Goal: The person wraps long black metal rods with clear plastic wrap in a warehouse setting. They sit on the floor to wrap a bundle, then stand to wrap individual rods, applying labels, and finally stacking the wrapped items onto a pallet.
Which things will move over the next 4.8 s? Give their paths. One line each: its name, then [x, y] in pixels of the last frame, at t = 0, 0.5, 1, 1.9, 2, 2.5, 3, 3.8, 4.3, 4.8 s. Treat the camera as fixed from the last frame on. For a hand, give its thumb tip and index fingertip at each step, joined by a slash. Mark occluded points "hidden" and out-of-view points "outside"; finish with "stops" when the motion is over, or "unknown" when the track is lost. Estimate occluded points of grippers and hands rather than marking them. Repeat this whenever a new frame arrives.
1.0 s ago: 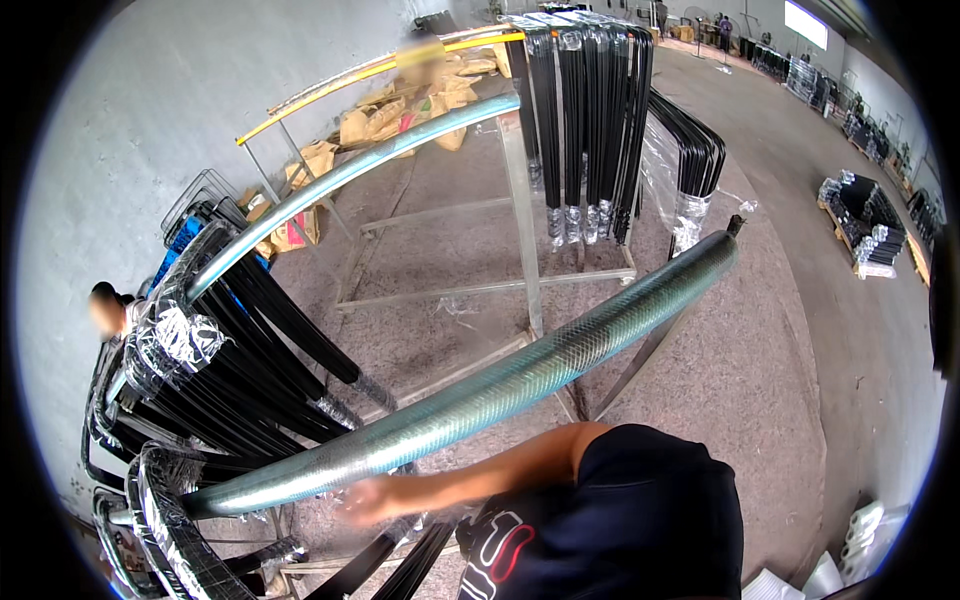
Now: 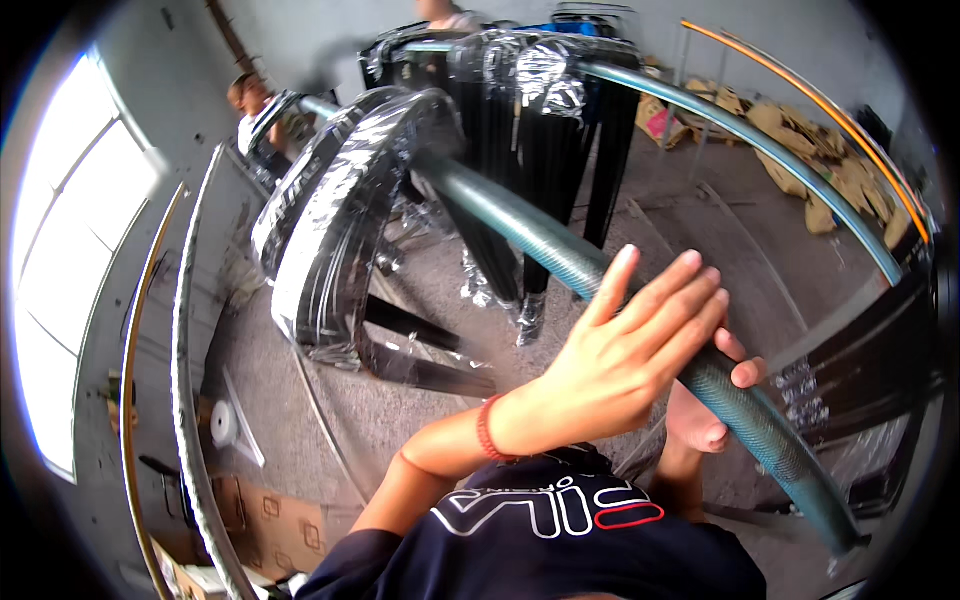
left hand: [654, 350]/[717, 292] [674, 351]/[722, 287] [656, 355]/[720, 288] [650, 353]/[719, 290] [654, 350]/[716, 290] [639, 353]/[715, 283] [679, 346]/[722, 287] [413, 386]/[373, 341] [460, 480]/[430, 459] outside
right hand: [716, 447]/[736, 375] [715, 437]/[740, 369] [711, 448]/[735, 373] [707, 446]/[729, 371] [705, 455]/[728, 375] [702, 447]/[724, 368] [737, 432]/[744, 350] [741, 418]/[747, 340] unknown

